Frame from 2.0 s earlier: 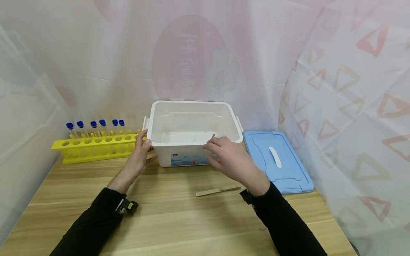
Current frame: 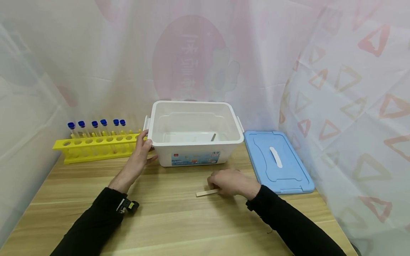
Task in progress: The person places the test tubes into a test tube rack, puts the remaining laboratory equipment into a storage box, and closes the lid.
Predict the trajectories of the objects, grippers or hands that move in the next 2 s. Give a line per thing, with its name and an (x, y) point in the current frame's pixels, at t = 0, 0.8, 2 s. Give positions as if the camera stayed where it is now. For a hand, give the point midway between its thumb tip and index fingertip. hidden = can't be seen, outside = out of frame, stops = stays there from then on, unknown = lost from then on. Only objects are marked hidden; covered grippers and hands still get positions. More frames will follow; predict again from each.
wooden test tube clamp: (215, 191) (210, 182) hidden
right hand: (213, 189) (205, 181) unknown

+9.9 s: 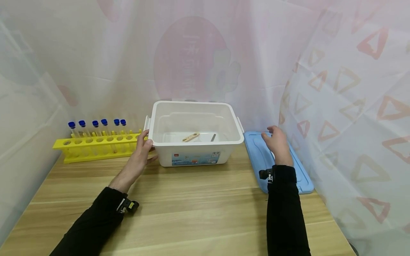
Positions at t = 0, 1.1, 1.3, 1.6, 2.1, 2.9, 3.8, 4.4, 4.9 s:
blue lid with white handle: (273, 160) (277, 160) (277, 161) (277, 161) (276, 162) (274, 151) (273, 132) (272, 120) (265, 111)
right hand: (259, 131) (266, 150) (266, 153) (268, 156) (268, 156) (269, 144) (271, 128) (270, 116) (262, 108)

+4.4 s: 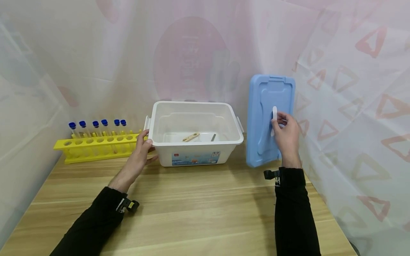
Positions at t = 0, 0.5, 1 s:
blue lid with white handle: (270, 120) (263, 111) hidden
right hand: (269, 116) (262, 107) unknown

